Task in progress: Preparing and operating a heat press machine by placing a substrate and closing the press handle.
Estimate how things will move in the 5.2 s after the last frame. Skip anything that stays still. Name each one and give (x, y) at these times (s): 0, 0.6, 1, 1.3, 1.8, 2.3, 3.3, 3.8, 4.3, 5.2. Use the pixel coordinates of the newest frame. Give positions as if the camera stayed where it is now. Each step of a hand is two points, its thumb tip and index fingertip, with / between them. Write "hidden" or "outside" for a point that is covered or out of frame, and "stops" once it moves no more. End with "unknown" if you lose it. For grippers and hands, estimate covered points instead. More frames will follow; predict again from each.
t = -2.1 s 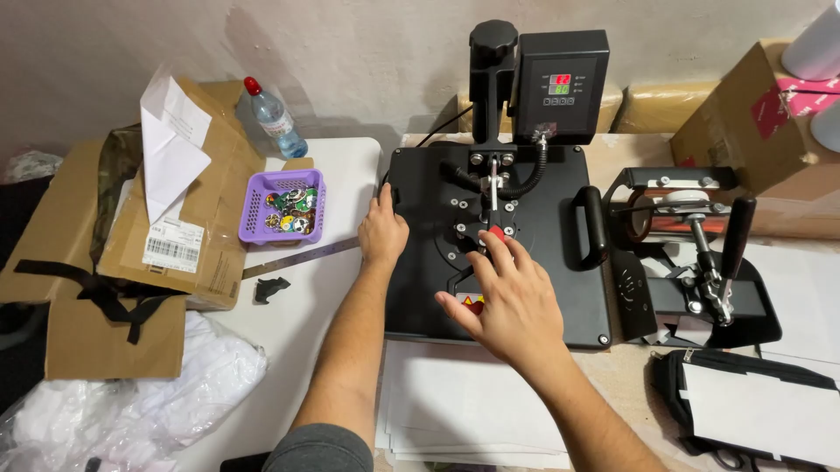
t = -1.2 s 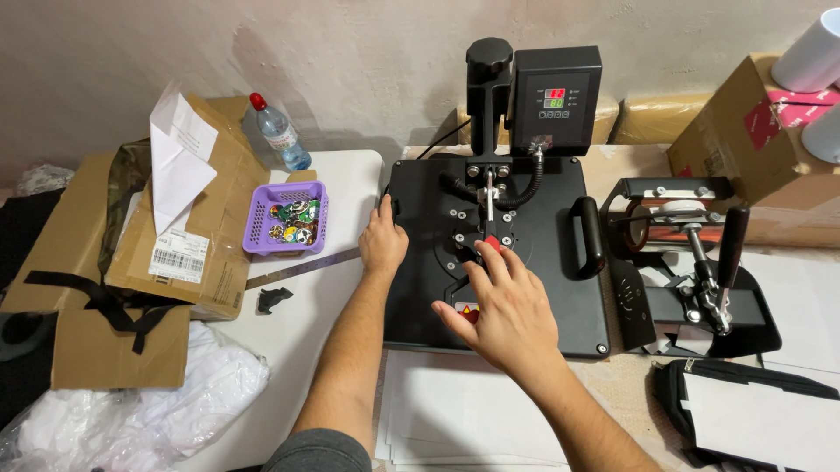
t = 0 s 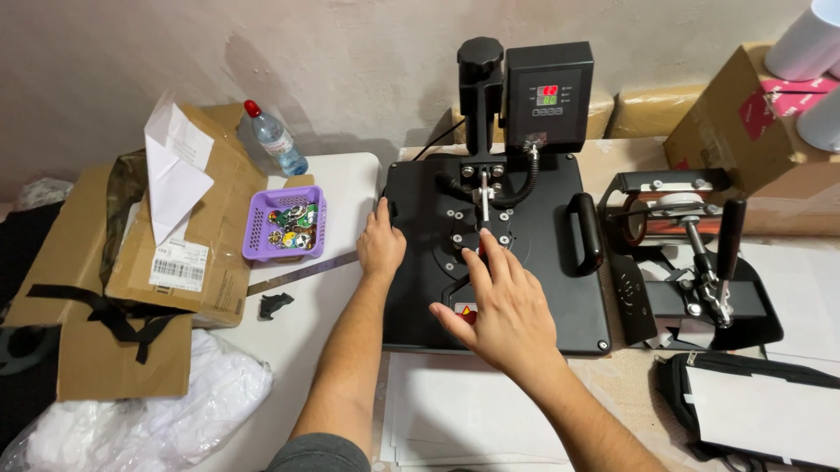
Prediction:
black swing-away heat press: (491, 233) (489, 233) (485, 233) (482, 233) (482, 236) (480, 237) (487, 234) (484, 237) (477, 237) (472, 240)
left hand: (390, 230)/(383, 200) (390, 230)/(383, 202) (390, 230)/(383, 200) (392, 231)/(383, 201) (393, 228)/(383, 202) (392, 225)/(382, 202) (390, 222)/(383, 203) (389, 222)/(383, 203) (389, 220)/(382, 202) (369, 237)/(363, 197)
right hand: (436, 309)/(467, 255) (438, 309)/(467, 265) (439, 306)/(473, 251) (439, 309)/(473, 254) (435, 309)/(467, 264) (438, 306)/(469, 265) (436, 319)/(461, 275) (437, 314)/(480, 253) (441, 309)/(472, 264) (444, 310)/(473, 268)

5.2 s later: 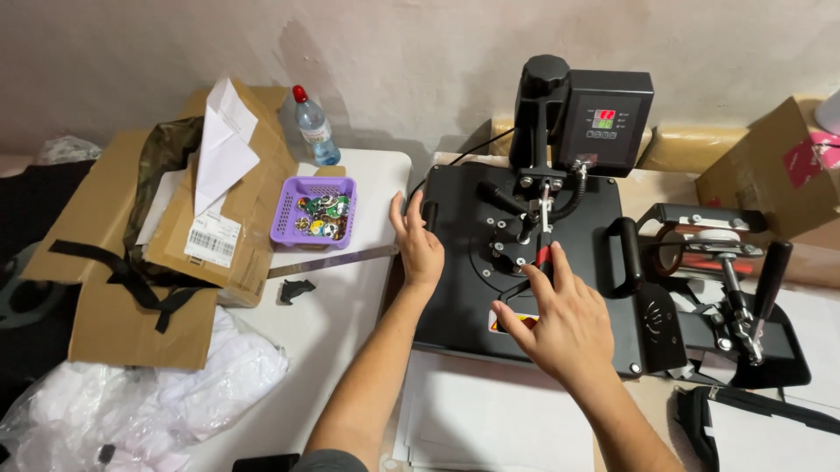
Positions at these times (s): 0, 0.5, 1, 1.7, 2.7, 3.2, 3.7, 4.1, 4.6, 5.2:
left hand: (417, 230)/(420, 190) (445, 235)/(433, 203) (439, 289)/(450, 208) (460, 252)/(433, 201) (441, 224)/(428, 207) (443, 225)/(430, 210) (437, 227)/(428, 200) stops
right hand: (498, 308)/(528, 271) (498, 308)/(527, 272) (499, 306)/(527, 271) (500, 304)/(527, 270) (499, 304)/(528, 269) (500, 304)/(527, 270) (499, 304)/(529, 268) (499, 302)/(537, 255) stops

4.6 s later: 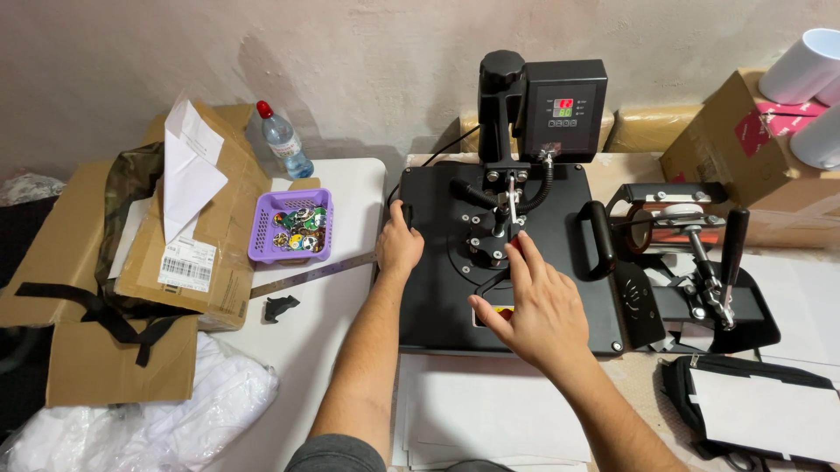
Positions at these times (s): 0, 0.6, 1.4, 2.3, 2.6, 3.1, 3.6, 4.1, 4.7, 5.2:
right hand: (474, 302)/(508, 252) (475, 303)/(514, 249) (471, 313)/(509, 262) (499, 301)/(507, 275) (499, 305)/(502, 274) (499, 300)/(500, 272) (529, 303)/(504, 270) (521, 285)/(512, 249) (525, 46)/(515, 8) (510, 51)/(505, 22)

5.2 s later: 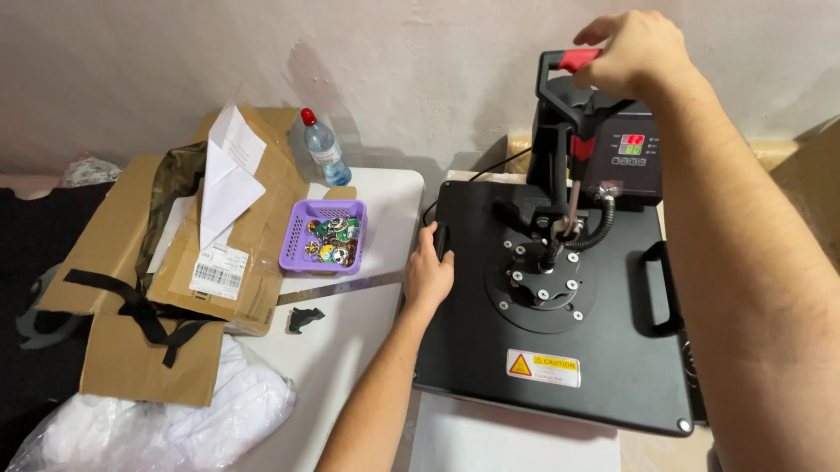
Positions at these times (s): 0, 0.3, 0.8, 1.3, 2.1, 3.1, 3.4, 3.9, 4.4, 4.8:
black swing-away heat press: (551, 271) (555, 272) (553, 270) (537, 271) (448, 214) (445, 180) (444, 191) stops
brown Teflon sheet: hidden hidden hidden (440, 389) (440, 389) (532, 318) (527, 314) (532, 316) (539, 323) (550, 333)
left hand: (448, 254)/(435, 226) (447, 250)/(434, 223) (502, 261)/(506, 252) (667, 304)/(635, 288) (475, 285)/(476, 265) (401, 235)/(393, 223) (402, 270)/(397, 275) (418, 278)/(414, 279) (418, 287)/(414, 288) (409, 294)/(408, 293)
right hand: (582, 79)/(579, 45) (605, 79)/(653, 4) (667, 321)/(684, 300) (685, 330)/(658, 308) (459, 400)/(467, 354) (658, 335)/(661, 328) (649, 312)/(653, 310) (649, 303)/(653, 303) (658, 311)/(656, 314) (710, 322)/(709, 324)

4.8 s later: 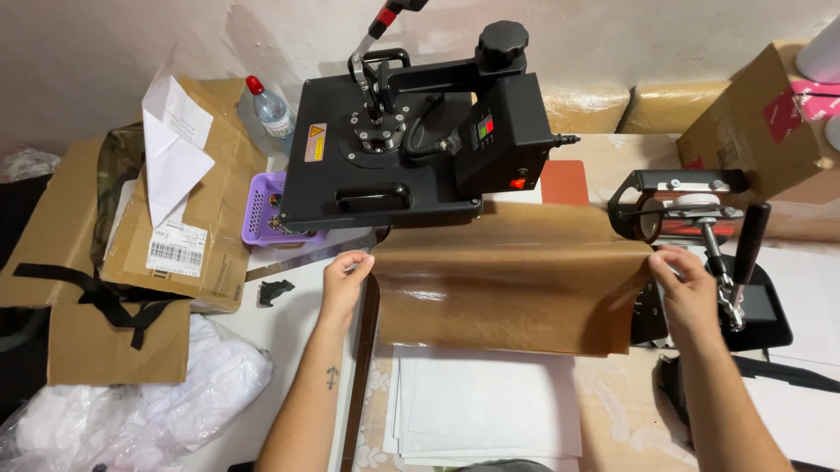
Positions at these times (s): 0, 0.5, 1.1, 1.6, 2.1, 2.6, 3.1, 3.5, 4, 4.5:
brown Teflon sheet: (505, 282) (525, 323) (531, 377) (373, 412) (266, 438) (283, 425) (269, 419) (252, 444) (259, 420) (259, 420)
white substrate with transfer paper: (514, 195) (514, 195) (514, 195) (514, 195) (514, 195) (514, 195) (514, 195) (514, 195) (485, 271) (464, 269)
left hand: (371, 259)/(371, 258) (321, 322)/(317, 320) (329, 460)/(322, 457) outside outside outside (307, 451)/(307, 430) (338, 351)/(340, 339) (377, 294)/(378, 293) (377, 292)/(381, 292)
right hand: (652, 258)/(652, 259) (748, 311)/(745, 321) (728, 337)/(713, 305) (434, 304)/(429, 296) (255, 333)/(252, 293) (302, 460)/(313, 404) (337, 466)/(330, 418) (505, 335)/(503, 307) (568, 280)/(568, 294) (529, 269)/(536, 285)

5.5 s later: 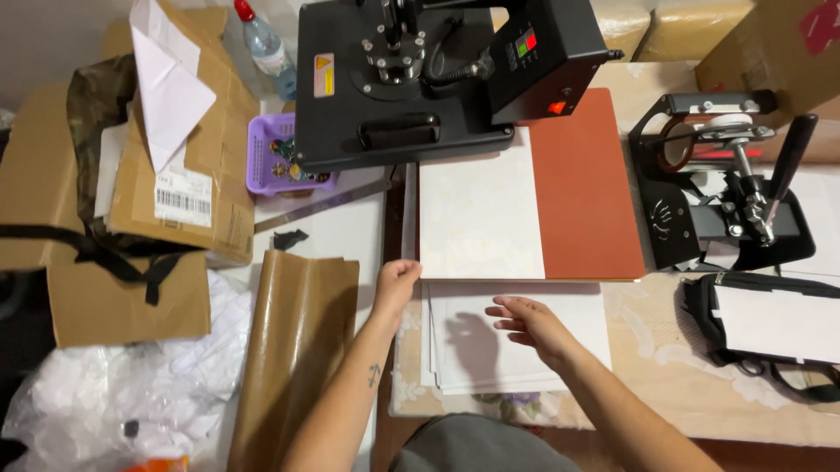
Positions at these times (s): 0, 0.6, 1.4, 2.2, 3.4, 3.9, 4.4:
white substrate with transfer paper: (480, 212) (516, 351) (505, 332) (448, 329) stops
white substrate with transfer paper: (816, 223) (816, 223) (816, 223) (816, 223) (764, 234) (775, 227) (775, 235)
left hand: (421, 265)/(422, 265) (383, 350)/(433, 334) (432, 308)/(431, 309) (648, 311)/(644, 297) outside/(781, 215) outside/(780, 213) (838, 199)/(774, 215)
right hand: (504, 299)/(494, 301) (618, 375)/(604, 368) (587, 309)/(598, 305) outside outside/(831, 278) outside outside

